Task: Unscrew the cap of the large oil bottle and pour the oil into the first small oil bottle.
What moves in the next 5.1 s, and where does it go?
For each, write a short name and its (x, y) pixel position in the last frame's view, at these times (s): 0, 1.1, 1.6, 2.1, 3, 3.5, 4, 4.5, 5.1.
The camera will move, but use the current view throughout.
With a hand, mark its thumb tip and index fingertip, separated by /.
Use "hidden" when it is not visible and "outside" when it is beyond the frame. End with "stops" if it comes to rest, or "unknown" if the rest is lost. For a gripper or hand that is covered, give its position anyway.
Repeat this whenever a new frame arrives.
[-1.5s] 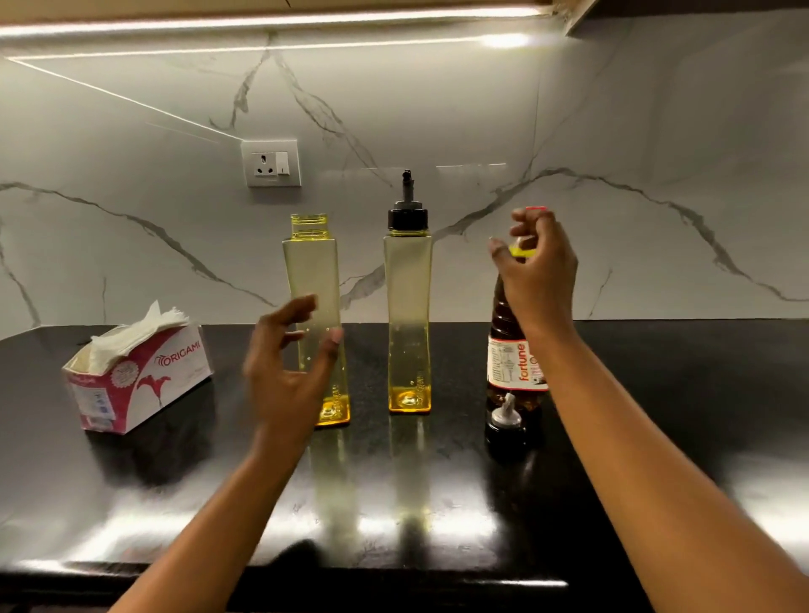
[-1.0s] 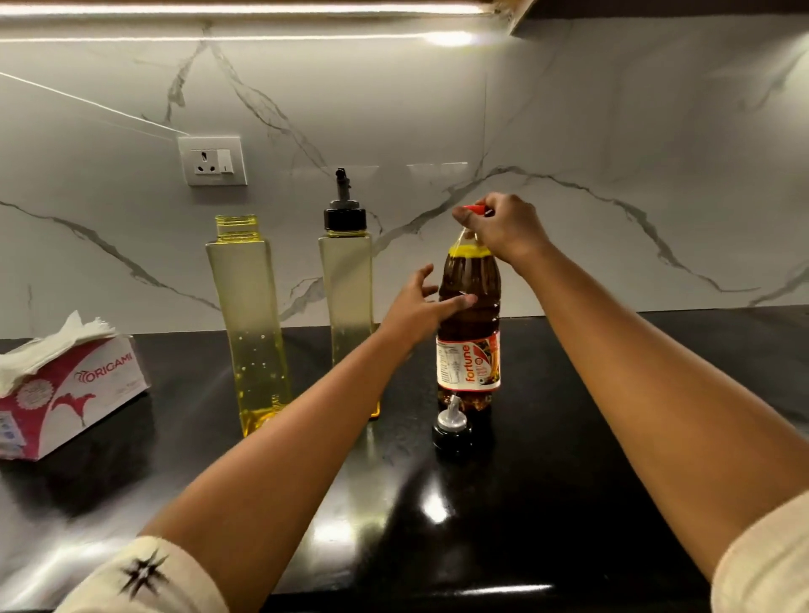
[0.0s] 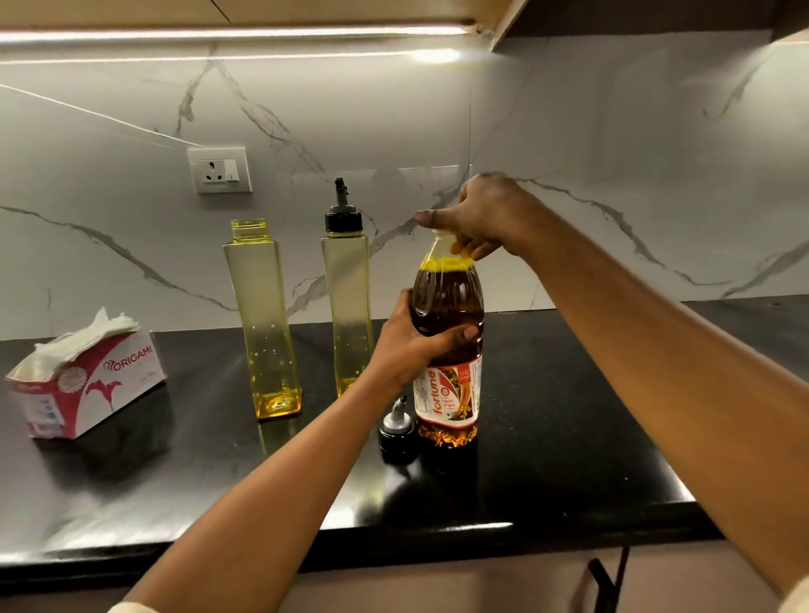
large Fortune oil bottle: (447, 341) (428, 337) (428, 336) (429, 335) (429, 335) (438, 340) (424, 361) (363, 365) (355, 364)
red bottle cap: hidden (421, 215) (470, 226) (479, 381) (474, 395) stops
uncapped slim square oil bottle: (264, 321) (264, 321) (264, 321) (264, 321) (264, 321) (264, 321) (264, 321) (265, 324) (239, 359)
black pourer cap with silver spout: (397, 434) (397, 434) (397, 434) (397, 434) (397, 434) (382, 413) stops
left hand: (473, 330)/(437, 292) (452, 330)/(419, 294) (457, 332)/(420, 294) (456, 331)/(418, 295) (431, 353)/(387, 298) (398, 420)/(382, 397) (264, 341)/(230, 321) (273, 317)/(243, 294) (246, 344)/(250, 331)
right hand: (416, 214)/(454, 225) (423, 214)/(413, 212) (472, 228)/(457, 215) (477, 391)/(481, 377) (406, 237)/(414, 240) (408, 236)/(413, 246) (393, 242)/(392, 257) (325, 258)/(336, 256) (306, 242)/(323, 249)

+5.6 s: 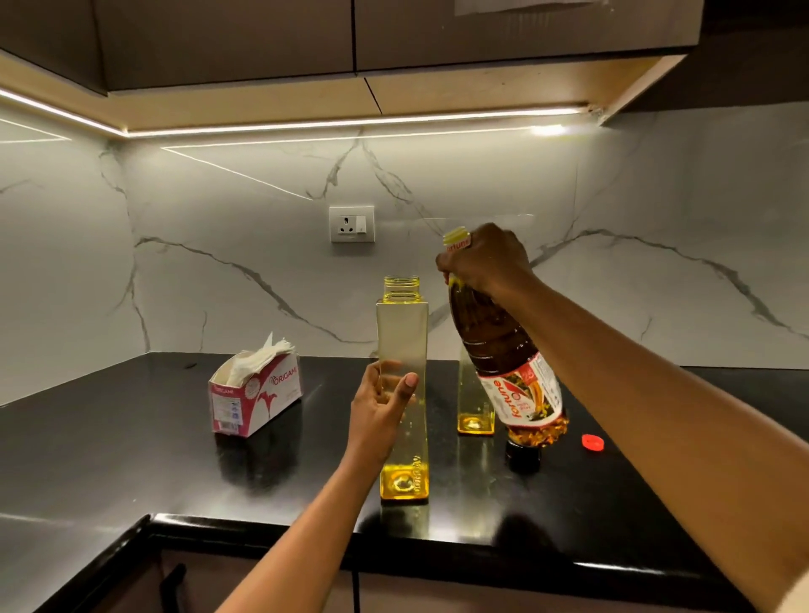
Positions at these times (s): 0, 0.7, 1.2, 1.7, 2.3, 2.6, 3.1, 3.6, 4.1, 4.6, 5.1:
large Fortune oil bottle: (502, 348) (501, 317) (526, 273) (521, 260) (513, 249) (510, 245) (504, 236) (500, 229) (498, 226) (498, 221) (495, 218)
right hand: (438, 255)/(456, 260) (420, 277)/(436, 272) (417, 267)/(435, 267) (415, 263)/(433, 262) (410, 260)/(427, 259) (408, 262)/(423, 258) (414, 266)/(430, 259) (416, 263)/(427, 255) stops

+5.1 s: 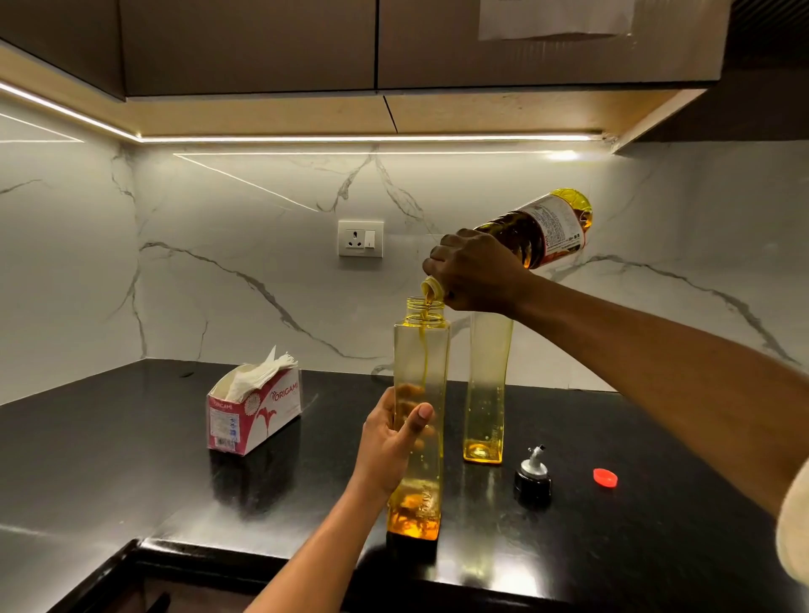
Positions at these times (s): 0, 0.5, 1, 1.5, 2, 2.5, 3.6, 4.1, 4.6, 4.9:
large Fortune oil bottle: (514, 241) (514, 239) (512, 235) (511, 232) (510, 228) (508, 230) (507, 226) stops

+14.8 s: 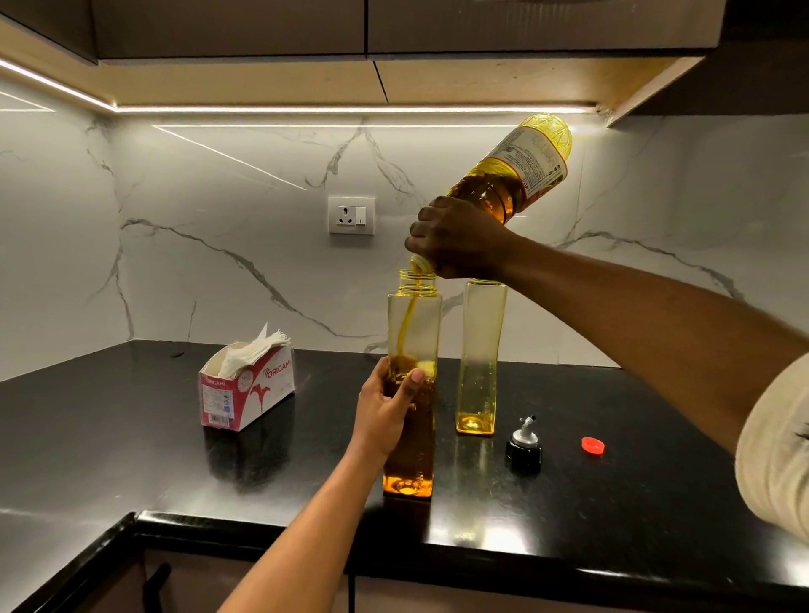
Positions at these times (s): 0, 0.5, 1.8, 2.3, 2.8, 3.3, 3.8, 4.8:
large Fortune oil bottle: (496, 187) (500, 191) (516, 227) (524, 260) (526, 277) (526, 287) (527, 292) (548, 349)
right hand: (424, 258)/(425, 246) (424, 257)/(424, 245) (430, 254)/(436, 253) (429, 254)/(439, 253) (432, 262)/(446, 264) (436, 255)/(452, 250) (429, 270)/(447, 265) (509, 245)/(516, 259)

